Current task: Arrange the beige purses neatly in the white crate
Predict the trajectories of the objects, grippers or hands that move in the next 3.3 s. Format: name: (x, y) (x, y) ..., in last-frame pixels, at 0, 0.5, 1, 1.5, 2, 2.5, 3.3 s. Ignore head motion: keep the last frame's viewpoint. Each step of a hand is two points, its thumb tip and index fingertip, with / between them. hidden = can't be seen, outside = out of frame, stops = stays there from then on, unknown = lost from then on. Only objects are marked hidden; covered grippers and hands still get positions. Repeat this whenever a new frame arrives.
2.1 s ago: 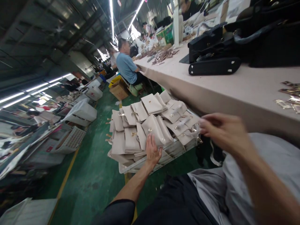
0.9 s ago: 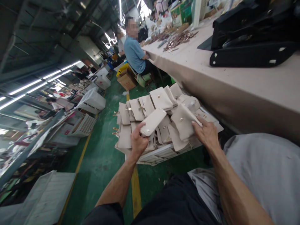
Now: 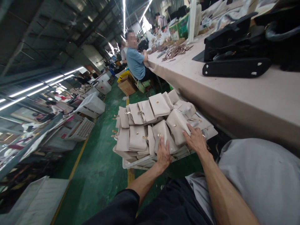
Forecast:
beige purse with gold clasp: (138, 137) (138, 137) (138, 137) (138, 143) (139, 147) (139, 147) (139, 151)
flat beige purse: (123, 139) (123, 139) (123, 139) (121, 144) (123, 153) (125, 153) (125, 156)
left hand: (168, 153)/(170, 140) (175, 159)/(172, 144) (134, 141)/(129, 141) (134, 144)/(129, 140) (136, 152)/(131, 148) (140, 146)/(136, 142) (145, 145)/(135, 142)
right hand: (184, 131)/(188, 125) (186, 132)/(192, 127) (185, 132)/(193, 128) stops

